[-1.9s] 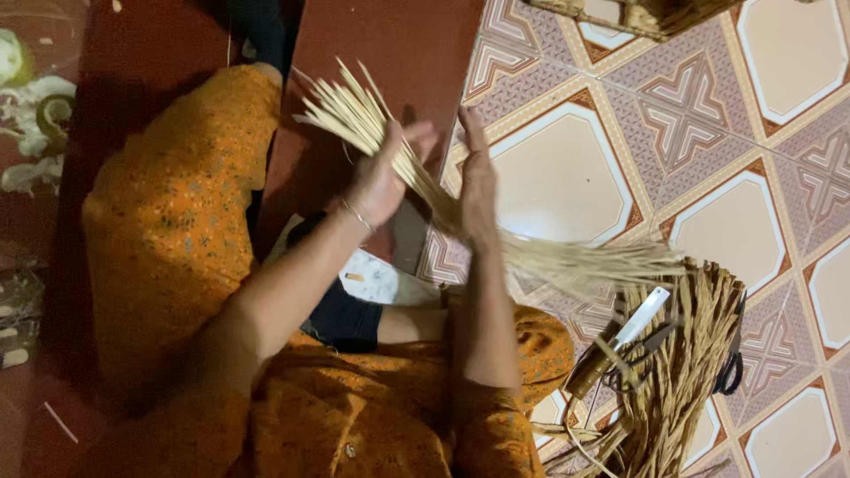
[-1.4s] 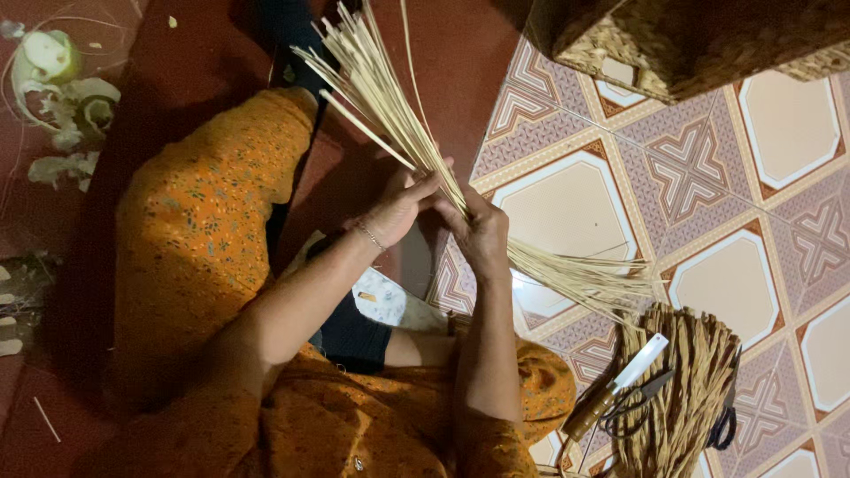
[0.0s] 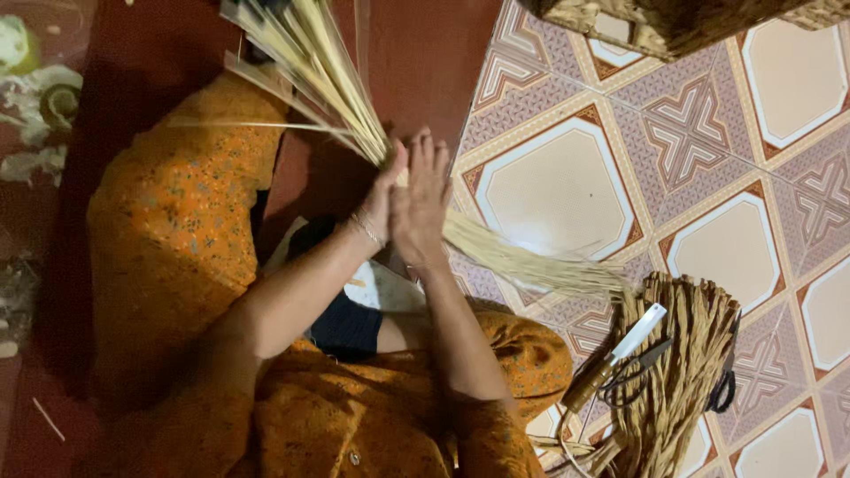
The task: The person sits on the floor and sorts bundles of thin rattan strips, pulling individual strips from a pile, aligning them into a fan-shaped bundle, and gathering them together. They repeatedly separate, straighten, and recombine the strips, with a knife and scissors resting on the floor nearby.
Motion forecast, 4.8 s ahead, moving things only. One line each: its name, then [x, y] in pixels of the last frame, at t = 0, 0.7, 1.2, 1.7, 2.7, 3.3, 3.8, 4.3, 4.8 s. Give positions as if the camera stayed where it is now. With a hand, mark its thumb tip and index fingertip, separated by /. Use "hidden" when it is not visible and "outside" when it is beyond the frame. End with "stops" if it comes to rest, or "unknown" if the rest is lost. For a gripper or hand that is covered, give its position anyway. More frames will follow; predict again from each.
bundle of pale thin rattan strips: [428, 202] [427, 211] [431, 205] [441, 183] [452, 27] outside [325, 24] [363, 14] [383, 21]
left hand: [398, 158]/[426, 141] [396, 176]/[432, 164] [412, 156]/[444, 155] [376, 105]/[403, 81] [350, 64]/[339, 20] [303, 125]/[316, 131] [297, 19]/outside outside/[303, 7] [339, 22]/[347, 37]
right hand: [401, 186]/[425, 145] [410, 173]/[427, 137] [434, 160]/[450, 122] [441, 202]/[458, 182] [508, 107]/[496, 124] [412, 101]/[423, 131] [415, 116]/[408, 140] [431, 109]/[423, 129] [439, 114]/[436, 140]

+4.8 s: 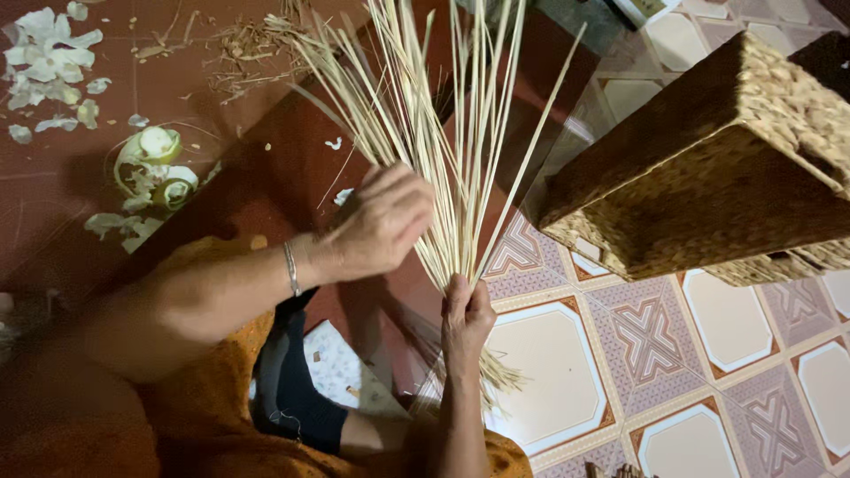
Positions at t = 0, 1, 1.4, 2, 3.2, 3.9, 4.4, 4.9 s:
bundle of pale thin rattan strips: [445, 212] [434, 227] [435, 227] [427, 225] [442, 221] [454, 213] [450, 214] [457, 211]
left hand: [427, 208]/[426, 216] [181, 20]/[184, 39] [148, 11]/[151, 18] [259, 56]/[268, 68] [339, 135]/[309, 65] [333, 128]/[321, 35] [334, 111]/[328, 53] [324, 103]/[310, 75]
right hand: [460, 278]/[452, 296] [470, 284]/[462, 292] [469, 285]/[465, 296] [453, 283]/[461, 294] [467, 288]/[477, 297] [477, 282]/[485, 291] [475, 283]/[484, 296] [482, 282]/[489, 290]

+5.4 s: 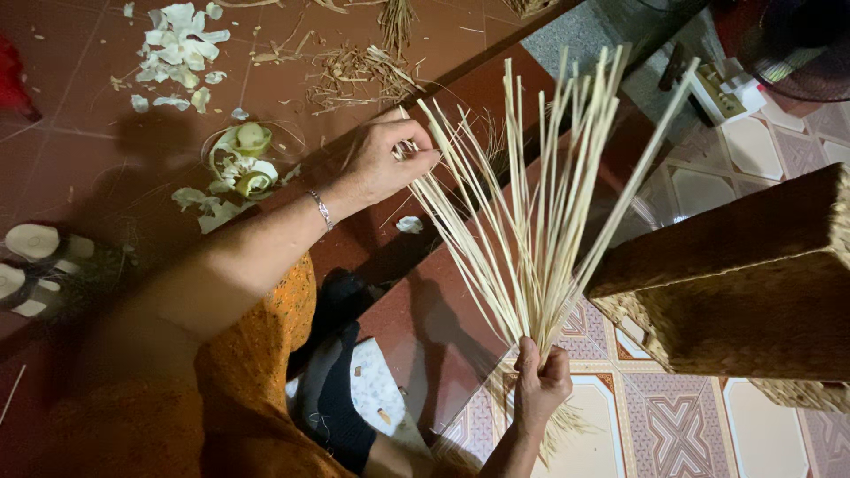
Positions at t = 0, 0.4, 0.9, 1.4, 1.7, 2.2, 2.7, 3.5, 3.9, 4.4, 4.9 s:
bundle of pale thin rattan strips: [521, 272] [510, 266] [546, 277] [546, 283] [543, 283] [543, 287] [537, 289] [562, 301] [579, 311] [578, 305] [583, 306]
left hand: [435, 159]/[423, 161] [400, 98]/[399, 113] [256, 50]/[253, 47] [321, 106]/[329, 82] [419, 149]/[418, 134] [395, 115]/[396, 118] [457, 289]/[456, 266] [345, 79]/[341, 104] [323, 132]/[306, 88] [469, 186]/[478, 199] [447, 160]/[458, 168]
right hand: [528, 341]/[532, 349] [520, 338]/[528, 353] [549, 351]/[549, 355] [556, 354]/[551, 356] [552, 352]/[549, 350] [550, 353]/[546, 353] [540, 354]/[536, 355] [572, 366]/[558, 374] [585, 372]/[570, 381] [582, 371]/[567, 375] [585, 368]/[573, 372]

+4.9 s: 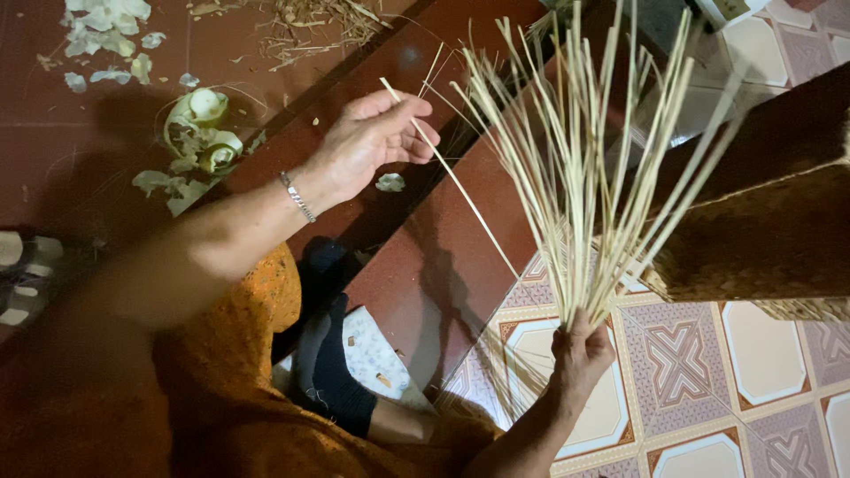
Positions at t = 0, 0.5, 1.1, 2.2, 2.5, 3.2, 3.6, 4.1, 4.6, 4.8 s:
bundle of pale thin rattan strips: [578, 246] [571, 244] [488, 235] [450, 253] [450, 227] [488, 243] [483, 237] [480, 236] [495, 239] [477, 238]
left hand: [411, 104]/[426, 112] [407, 139]/[381, 107] [481, 289]/[481, 253] [472, 246]/[471, 241] [468, 227]/[464, 217] [449, 246]/[451, 261] [456, 266]/[449, 266] [466, 258]/[454, 268] [397, 196]/[386, 180] [427, 296]/[417, 245]
right hand: [583, 309]/[571, 314] [561, 304]/[559, 311] [488, 300]/[492, 300] [431, 341]/[461, 309] [464, 314]/[469, 307] [497, 307]/[487, 313] [485, 304]/[486, 306] [479, 305]/[481, 306] [481, 306]/[492, 303] [471, 307]/[481, 299]

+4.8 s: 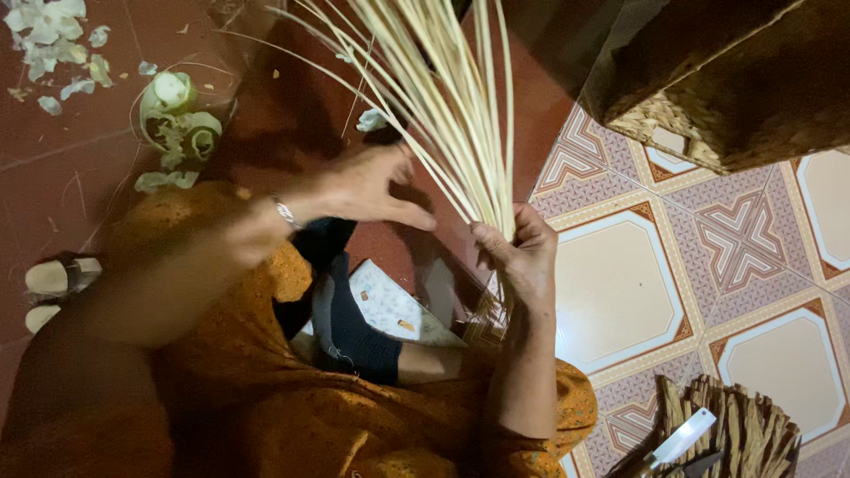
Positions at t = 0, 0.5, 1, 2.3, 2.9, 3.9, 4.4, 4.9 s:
bundle of pale thin rattan strips: [467, 146] [418, 152] [390, 124] [384, 148] [377, 134] [423, 10] [604, 52] [703, 158]
left hand: [427, 225]/[409, 173] [436, 128]/[449, 134] [390, 86]/[403, 97] [371, 83]/[393, 78] [376, 85]/[392, 82] outside unknown
right hand: [477, 226]/[488, 215] [453, 252]/[457, 216] [475, 219]/[454, 236] [447, 245]/[440, 238] [469, 242]/[460, 239] [433, 203]/[441, 192] [470, 216]/[497, 175] [496, 219]/[523, 189]

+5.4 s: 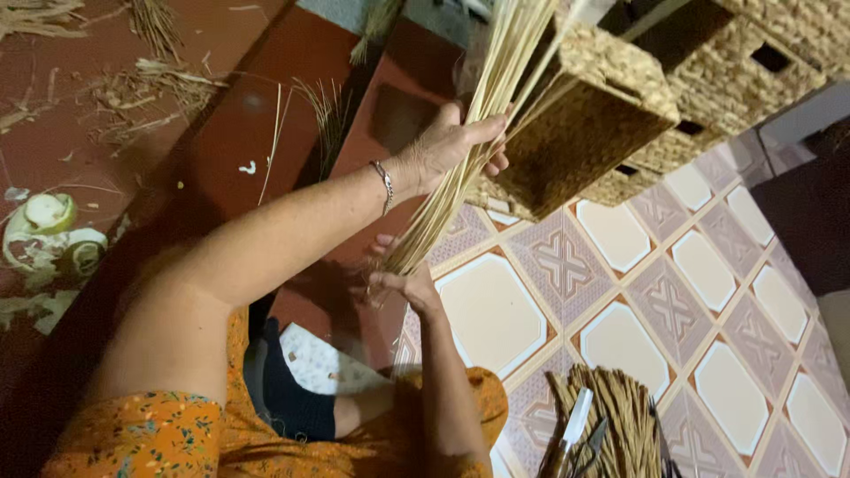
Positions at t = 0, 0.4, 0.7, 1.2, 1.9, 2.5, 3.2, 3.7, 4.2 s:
bundle of pale thin rattan strips: [481, 133] [470, 135] [451, 153] [538, 263] [512, 326] [500, 322] [512, 337] [505, 327] [505, 327]
left hand: [506, 119]/[502, 122] [517, 107]/[485, 31] [478, 136]/[460, 138] [633, 209]/[597, 204] [436, 361]/[439, 315] [407, 343]/[401, 338] [415, 332]/[422, 317] [405, 332]/[413, 290] [281, 206]/[284, 207]
right hand: [374, 278]/[383, 241] [377, 275]/[383, 243] [357, 285]/[367, 243] [433, 336]/[424, 319] [490, 323]/[475, 318] [492, 310]/[472, 309] [491, 321]/[485, 322] [473, 313]/[477, 310] [349, 307]/[356, 305]

